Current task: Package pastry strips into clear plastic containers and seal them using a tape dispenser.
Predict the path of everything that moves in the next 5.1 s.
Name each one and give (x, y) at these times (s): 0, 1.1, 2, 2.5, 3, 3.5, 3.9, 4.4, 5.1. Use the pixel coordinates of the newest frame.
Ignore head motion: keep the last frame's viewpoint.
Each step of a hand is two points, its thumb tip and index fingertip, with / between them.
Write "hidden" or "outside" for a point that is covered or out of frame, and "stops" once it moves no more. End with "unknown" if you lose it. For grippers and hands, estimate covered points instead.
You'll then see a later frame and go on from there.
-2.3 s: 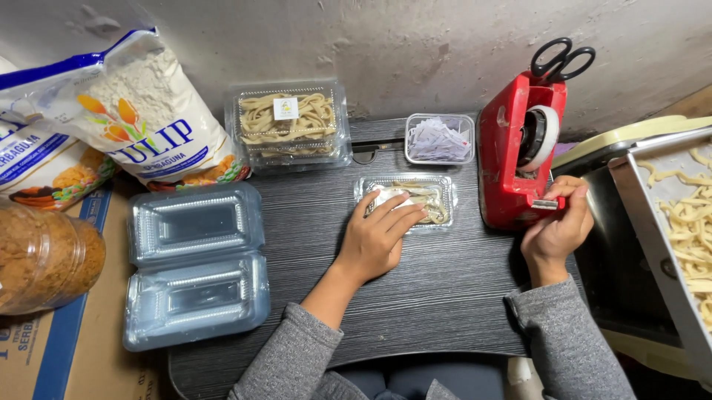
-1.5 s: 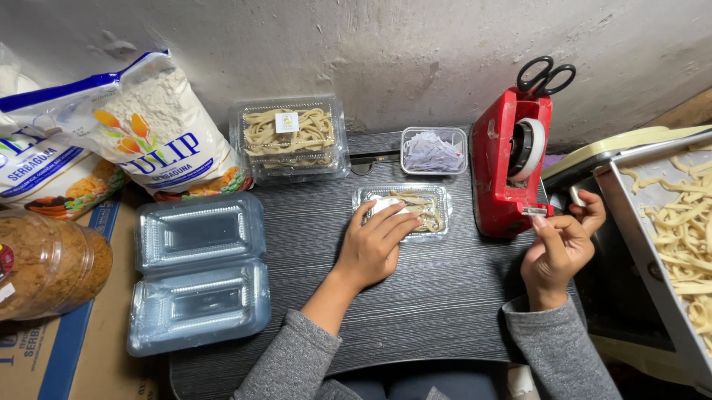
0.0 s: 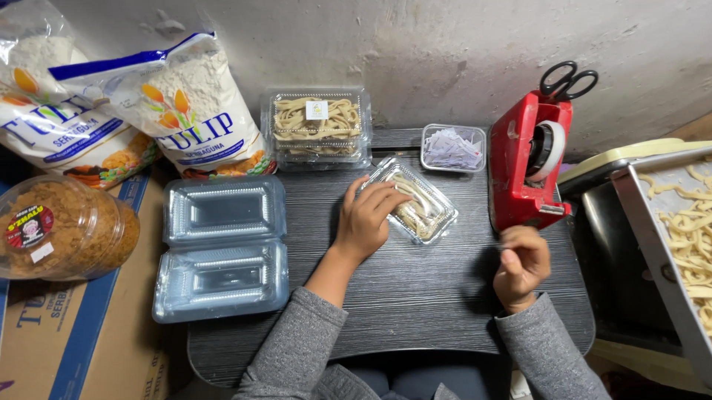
small clear clamshell of pastry strips: (409, 201) (394, 189) stops
left hand: (380, 209)/(410, 199) (426, 238)/(420, 238) (413, 234)/(416, 220) (411, 231)/(416, 216) (410, 230)/(416, 215) (409, 231)/(416, 214) (417, 230)/(418, 214) stops
right hand: (502, 250)/(504, 243) (457, 256)/(441, 245) (435, 245)/(432, 242) (433, 246)/(431, 243) (437, 245)/(434, 243) (432, 242)/(430, 241) (431, 242)/(429, 242) (434, 241)/(431, 240) (434, 239)/(428, 234)

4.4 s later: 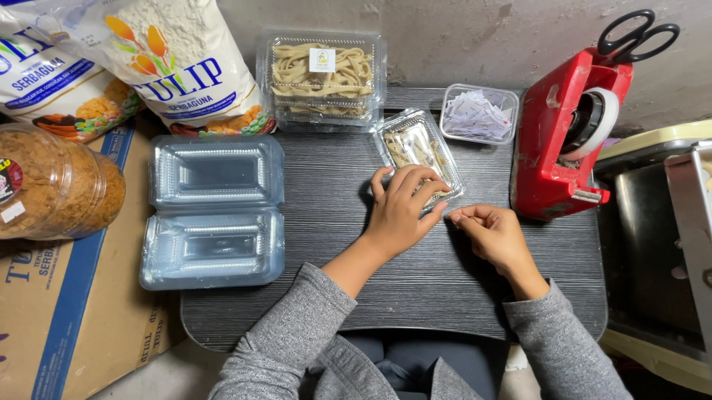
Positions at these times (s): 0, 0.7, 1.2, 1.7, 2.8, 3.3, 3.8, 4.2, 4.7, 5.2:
small clear clamshell of pastry strips: (417, 160) (416, 160) (416, 163) (417, 161) (420, 162) (433, 156) (439, 165) stops
left hand: (443, 202)/(443, 190) (443, 203)/(443, 190) (442, 203)/(444, 191) (443, 204)/(448, 193) (438, 202)/(447, 187) (434, 195)/(427, 157) (434, 183)/(429, 162) stops
right hand: (457, 219)/(453, 217) (457, 217)/(451, 211) (457, 225)/(444, 211) (450, 232)/(436, 213) (491, 223)/(482, 212) (634, 173)/(593, 180) (620, 173)/(587, 182) (592, 174)/(589, 183) (598, 195)/(599, 201) (578, 197)/(583, 212)

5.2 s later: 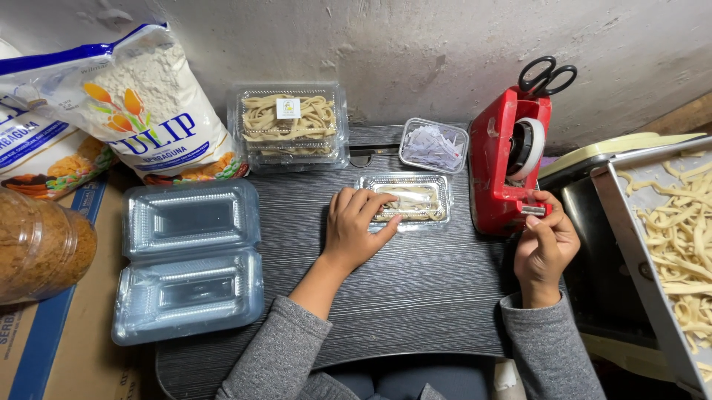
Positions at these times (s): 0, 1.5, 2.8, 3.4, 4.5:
small clear clamshell of pastry strips: (405, 201) (405, 203) (410, 206) (410, 217) (388, 198)
piece of clear tape: hidden hidden hidden (450, 240) (423, 243)
left hand: (398, 216)/(393, 201) (395, 215)/(390, 201) (398, 217)/(398, 201) (422, 250)/(415, 230) (417, 238)/(411, 235)
right hand: (528, 218)/(536, 231) (531, 217)/(536, 230) (523, 224)/(530, 237) (445, 253)/(455, 232) (428, 244)/(421, 242)

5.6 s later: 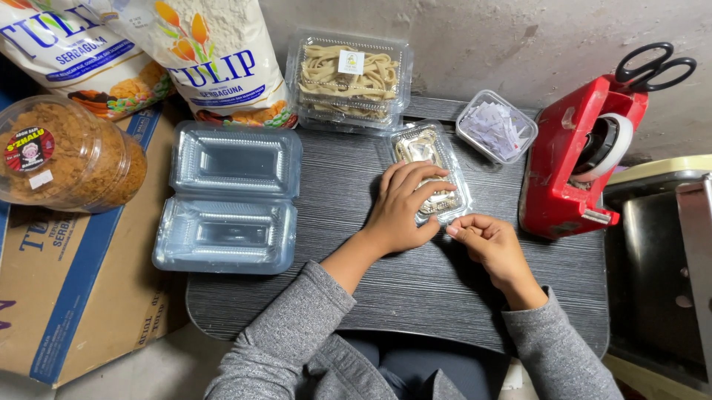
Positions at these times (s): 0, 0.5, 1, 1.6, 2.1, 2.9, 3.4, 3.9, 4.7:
piece of clear tape: (447, 232) (448, 231) (448, 230) (455, 223) (454, 230) (452, 224) (453, 221) (457, 213) (462, 211)
left hand: (434, 221)/(452, 189) (433, 221)/(453, 191) (444, 217)/(453, 193) (445, 217)/(453, 193) (446, 218)/(454, 193) (440, 220)/(460, 204) (449, 214)/(449, 216) stops
right hand: (450, 229)/(450, 229) (450, 229)/(451, 229) (450, 230)/(449, 229) (461, 229)/(457, 222) (456, 235)/(453, 232) (451, 222)/(449, 218) (456, 222)/(455, 221) (458, 214)/(460, 212) (460, 213)/(463, 212)

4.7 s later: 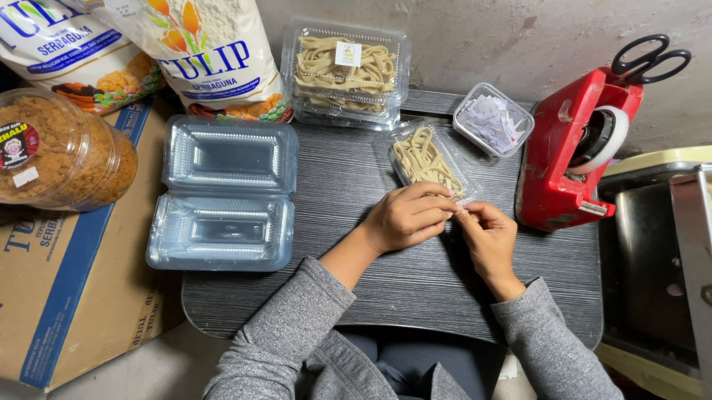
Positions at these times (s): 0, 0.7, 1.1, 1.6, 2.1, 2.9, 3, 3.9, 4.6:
small clear clamshell of pastry strips: (428, 168) (435, 169) (430, 167) (439, 187) (428, 196) (434, 196) stops
left hand: (449, 211)/(447, 216) (453, 217)/(466, 204) (437, 211)/(451, 191) (432, 219)/(436, 155) (396, 175)/(420, 162) (475, 138)/(471, 130) (477, 139)/(476, 127) (485, 124)/(477, 124) (485, 128)/(480, 125)
right hand: (456, 208)/(459, 207) (463, 206)/(464, 214) (473, 207)/(481, 210) (503, 197)/(505, 172) (492, 188)/(494, 169) (488, 186)/(476, 184) (488, 185)/(475, 185) stops

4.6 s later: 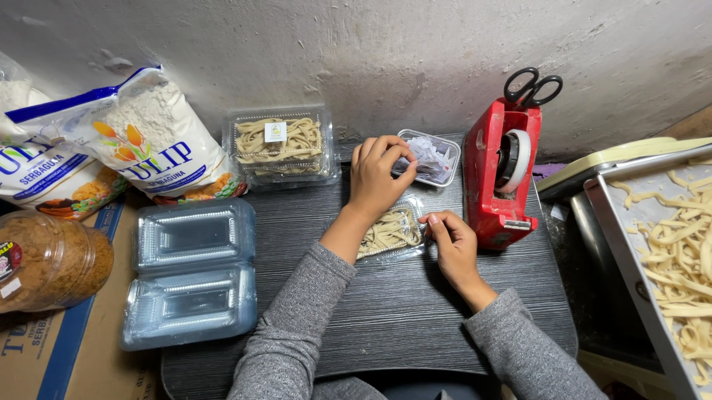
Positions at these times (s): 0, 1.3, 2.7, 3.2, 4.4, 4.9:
small white square label: hidden hidden (410, 155) (420, 153) (451, 185) (409, 161)
left hand: (415, 165)/(409, 163) (412, 164)/(409, 159) (407, 147)/(403, 149) (410, 153)/(404, 155) (450, 188)/(443, 180) (412, 169)/(409, 164)
right hand: (431, 215)/(421, 220) (431, 216)/(419, 220) (430, 217)/(419, 221) (430, 217)/(419, 221) (443, 254)/(466, 192) (552, 119)/(564, 89)

